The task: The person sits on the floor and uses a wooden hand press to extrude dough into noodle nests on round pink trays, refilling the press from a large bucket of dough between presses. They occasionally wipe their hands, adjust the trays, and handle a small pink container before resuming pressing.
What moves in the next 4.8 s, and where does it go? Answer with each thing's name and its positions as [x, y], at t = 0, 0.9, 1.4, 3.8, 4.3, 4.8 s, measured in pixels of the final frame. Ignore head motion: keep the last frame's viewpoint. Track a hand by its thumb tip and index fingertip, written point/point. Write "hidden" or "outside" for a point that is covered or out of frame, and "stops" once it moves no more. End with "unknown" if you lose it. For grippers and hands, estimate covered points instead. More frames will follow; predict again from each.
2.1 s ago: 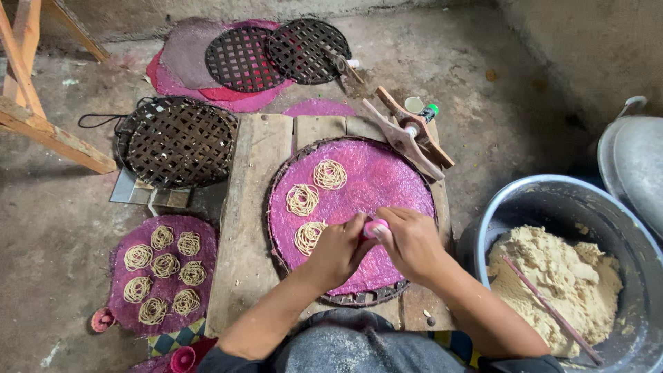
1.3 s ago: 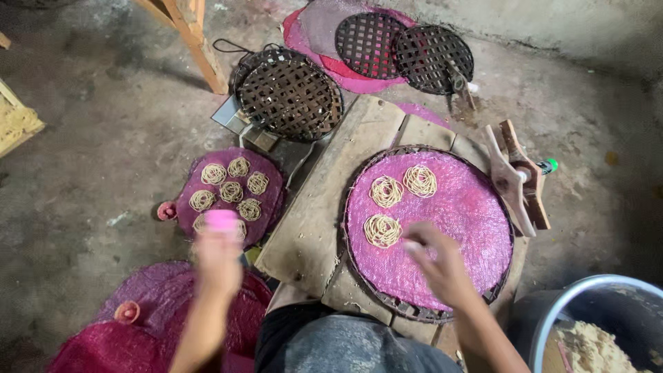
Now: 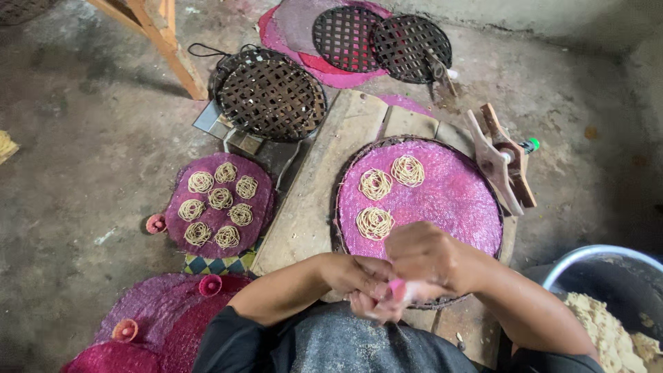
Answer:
small pink container: [395, 289] [411, 242] [405, 237] hidden hidden hidden
left hand: [386, 288]/[389, 306] [411, 262]/[404, 258] [413, 252]/[412, 228] unknown
right hand: [400, 292]/[416, 274] [421, 239]/[429, 238] [407, 237]/[414, 228] [567, 244]/[567, 243] [564, 242]/[564, 241] [515, 199]/[549, 186]

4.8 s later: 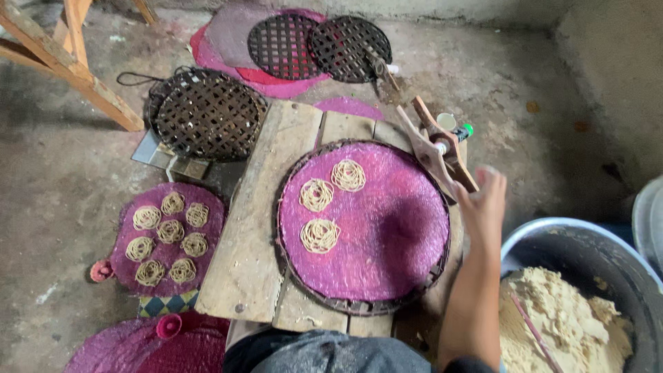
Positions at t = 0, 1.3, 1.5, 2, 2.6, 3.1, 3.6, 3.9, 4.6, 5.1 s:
wooden hand press: [436, 148] [370, 236] [364, 228] [362, 222] [368, 217] [386, 209] [385, 222] [370, 195] [381, 189] [390, 182]
right hand: [453, 184]/[481, 166] [409, 246]/[391, 261] [402, 241]/[395, 265] [395, 239]/[409, 273] [399, 235]/[401, 248] [411, 234]/[405, 243] [419, 232]/[419, 270] [396, 213]/[393, 228] [409, 203]/[416, 223] [411, 199]/[409, 206]

